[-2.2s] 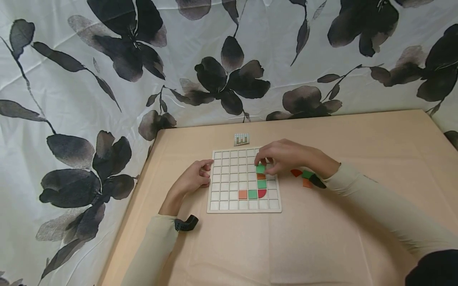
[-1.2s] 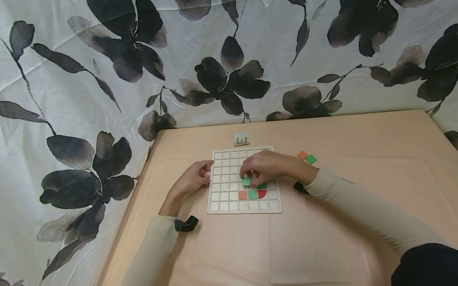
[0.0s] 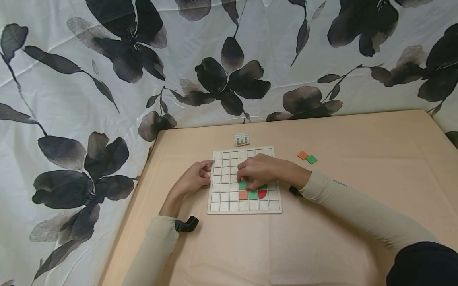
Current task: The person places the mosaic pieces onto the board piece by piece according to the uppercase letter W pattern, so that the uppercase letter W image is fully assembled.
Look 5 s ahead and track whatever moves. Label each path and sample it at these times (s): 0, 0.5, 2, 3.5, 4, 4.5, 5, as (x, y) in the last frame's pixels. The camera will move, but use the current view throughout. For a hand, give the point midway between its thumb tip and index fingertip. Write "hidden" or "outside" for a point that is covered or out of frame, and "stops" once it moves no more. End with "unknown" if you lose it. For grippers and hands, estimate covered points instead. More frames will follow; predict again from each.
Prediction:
right hand: (242, 187) (242, 188) (279, 162) (300, 155) stops

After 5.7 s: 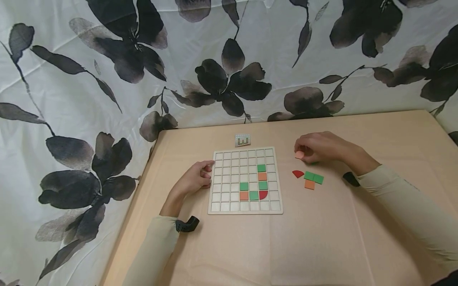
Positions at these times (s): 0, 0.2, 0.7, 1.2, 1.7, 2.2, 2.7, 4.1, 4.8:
orange square tile: (300, 155) (299, 155) (298, 157) (294, 157) (287, 159) (276, 161) (269, 163) (247, 176) (243, 178)
right hand: (301, 156) (301, 156) (299, 158) (295, 159) (287, 160) (275, 162) (268, 165) (245, 179) (241, 180)

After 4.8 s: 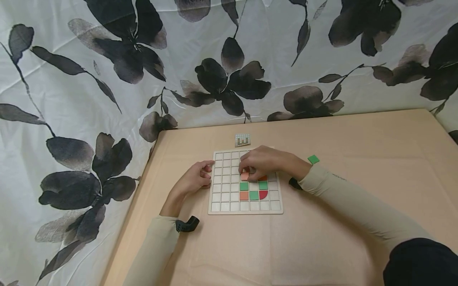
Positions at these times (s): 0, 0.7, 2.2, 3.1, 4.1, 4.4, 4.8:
right hand: (243, 178) (243, 179) (288, 171) (305, 186) (310, 188) (307, 188) (303, 190)

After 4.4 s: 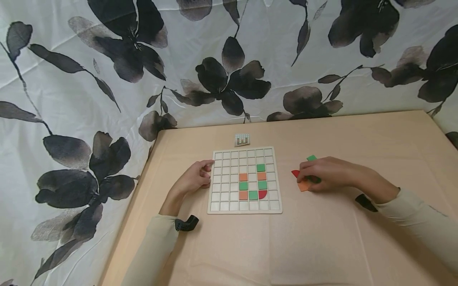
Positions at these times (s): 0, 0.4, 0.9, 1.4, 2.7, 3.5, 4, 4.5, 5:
orange square tile: (303, 186) (301, 187) (301, 187) (300, 184) (296, 180) (286, 173) (276, 170) (266, 170) (258, 171)
right hand: (306, 187) (303, 189) (303, 188) (303, 185) (298, 182) (287, 176) (277, 172) (266, 172) (256, 173)

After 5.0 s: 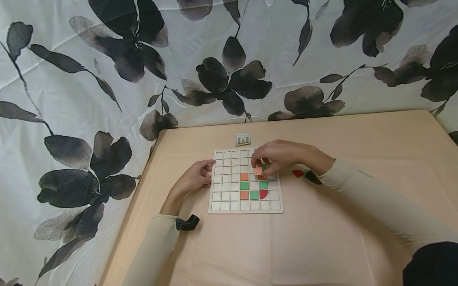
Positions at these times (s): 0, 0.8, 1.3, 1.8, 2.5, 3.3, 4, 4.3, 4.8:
orange square tile: (258, 171) (244, 173) (237, 175) (230, 175) (226, 179) stops
right hand: (257, 173) (242, 174) (235, 176) (229, 176) (224, 179) (243, 170) (269, 165) (281, 164) (299, 164)

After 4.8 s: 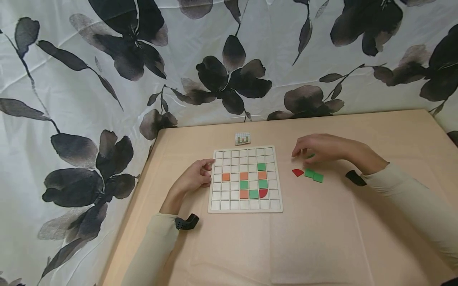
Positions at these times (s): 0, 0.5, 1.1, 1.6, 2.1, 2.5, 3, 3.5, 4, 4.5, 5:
green square tile: (313, 158) (313, 158) (312, 158) (311, 159) (309, 158) (307, 156) (302, 155) (295, 156) (287, 158) (279, 161) (268, 166)
right hand: (298, 163) (310, 161) (313, 159) (312, 161) (311, 160) (308, 158) (303, 157) (295, 158) (287, 159) (279, 162) (268, 168)

